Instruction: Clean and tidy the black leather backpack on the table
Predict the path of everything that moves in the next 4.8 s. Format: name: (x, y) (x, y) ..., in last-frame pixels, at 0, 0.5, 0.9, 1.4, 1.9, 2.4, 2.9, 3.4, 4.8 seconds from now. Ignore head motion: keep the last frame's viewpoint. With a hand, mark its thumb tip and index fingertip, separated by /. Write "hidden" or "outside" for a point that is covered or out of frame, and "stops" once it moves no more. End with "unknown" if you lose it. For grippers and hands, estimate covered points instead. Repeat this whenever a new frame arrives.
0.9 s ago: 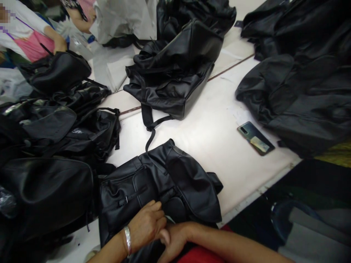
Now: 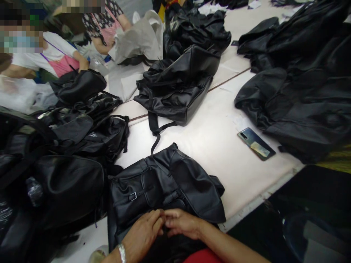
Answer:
black leather backpack: (163, 205) (160, 212) (164, 211) (166, 210) (166, 209) (158, 230) (143, 247) (152, 233) (155, 232)
left hand: (157, 231)/(164, 223) (137, 251)/(122, 232) (145, 244)/(138, 227) (164, 246)/(163, 220) (170, 255)/(168, 227) outside/(144, 252) outside outside outside/(131, 259)
right hand: (165, 228)/(161, 224) (149, 244)/(145, 235) (157, 223)/(154, 224) (200, 222)/(192, 211) unknown

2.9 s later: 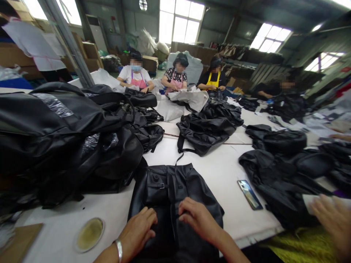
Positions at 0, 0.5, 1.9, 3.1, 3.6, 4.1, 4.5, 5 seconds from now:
left hand: (153, 231)/(157, 228) (151, 232)/(154, 226) (155, 228)/(153, 220) (159, 229)/(159, 222) (158, 230)/(160, 222) (159, 229)/(159, 222) (155, 224)/(158, 220) (150, 230)/(159, 224)
right hand: (185, 216)/(181, 217) (163, 219)/(163, 194) (169, 227)/(161, 211) (173, 216)/(168, 219) (174, 218)/(170, 222) (167, 221)/(163, 228) (159, 232)/(151, 227) (160, 226)/(164, 228)

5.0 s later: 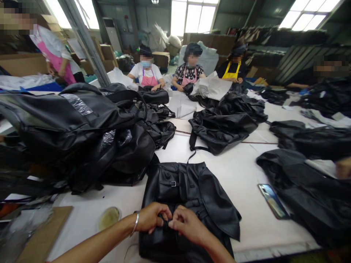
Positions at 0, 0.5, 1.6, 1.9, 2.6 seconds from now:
black leather backpack: (186, 208) (185, 207) (185, 206) (185, 204) (192, 202)
left hand: (162, 227)/(170, 222) (160, 226)/(170, 220) (161, 220)/(172, 208) (172, 215)/(178, 206) (182, 228)/(188, 209)
right hand: (172, 224)/(175, 226) (169, 226)/(172, 225) (167, 230)/(168, 218) (195, 220)/(191, 208) (233, 198)/(226, 193)

